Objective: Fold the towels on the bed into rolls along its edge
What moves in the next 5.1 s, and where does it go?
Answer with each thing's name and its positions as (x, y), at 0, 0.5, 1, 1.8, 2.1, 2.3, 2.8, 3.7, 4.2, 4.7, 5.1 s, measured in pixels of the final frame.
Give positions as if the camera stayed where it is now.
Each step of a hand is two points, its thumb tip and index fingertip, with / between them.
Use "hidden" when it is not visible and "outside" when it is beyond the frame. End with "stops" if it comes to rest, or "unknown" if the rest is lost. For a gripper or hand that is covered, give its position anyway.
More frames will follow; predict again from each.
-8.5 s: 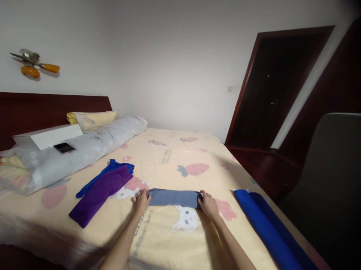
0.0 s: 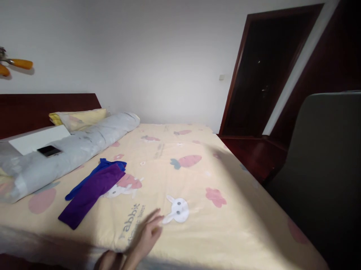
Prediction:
purple towel: (92, 194) (96, 188) (121, 189) (139, 200) (145, 203) (141, 204) (152, 200) (181, 201) (187, 201) (168, 196) (170, 196)
bright blue towel: hidden hidden hidden (164, 211) (156, 210) (150, 208) (133, 205) (98, 203) (80, 202) stops
left hand: (155, 223)/(160, 215) (85, 209)/(82, 209) (137, 198)/(136, 195) (122, 203)/(119, 198) (131, 202)/(128, 196) (122, 202)/(124, 198) (140, 197)/(139, 185) unknown

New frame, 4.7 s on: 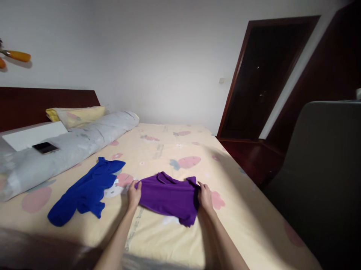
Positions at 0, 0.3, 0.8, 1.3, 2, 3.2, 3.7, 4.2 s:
purple towel: (168, 197) (170, 198) (164, 198) (179, 208) (183, 224) (185, 216) (185, 215) (182, 212)
left hand: (141, 183)/(141, 184) (142, 204)/(142, 203) (134, 202)/(135, 198) (106, 207)/(108, 202) (162, 211)/(163, 208) (137, 178)/(138, 178) (137, 175)/(137, 176) (138, 173)/(140, 170)
right hand: (201, 190)/(198, 183) (154, 200)/(154, 204) (167, 198)/(168, 200) unknown

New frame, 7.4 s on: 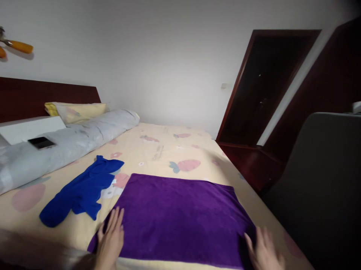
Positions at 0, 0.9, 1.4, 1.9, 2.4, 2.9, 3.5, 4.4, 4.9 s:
purple towel: (178, 220) (177, 213) (178, 214) stops
left hand: (120, 224)/(124, 210) (140, 190)/(139, 182) (140, 190)/(139, 182) unknown
right hand: (244, 238)/(243, 220) (223, 189)/(225, 186) (223, 188)/(224, 186) (229, 186)/(231, 187) (229, 186)/(230, 183) (187, 192)/(186, 184) (220, 188)/(227, 185) (219, 206)/(224, 198) (214, 245)/(213, 225)

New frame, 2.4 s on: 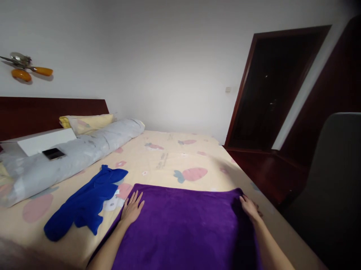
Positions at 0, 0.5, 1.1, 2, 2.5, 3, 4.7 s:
left hand: (143, 202)/(141, 193) (158, 201)/(158, 191) (142, 194)/(141, 187) (135, 211)/(137, 203) (132, 250)/(136, 231) (136, 236)/(140, 218) (187, 196)/(187, 191)
right hand: (240, 198)/(241, 195) (191, 206)/(191, 195) (229, 201)/(237, 197) (229, 222)/(235, 213) outside/(224, 246) (224, 250)/(224, 230) unknown

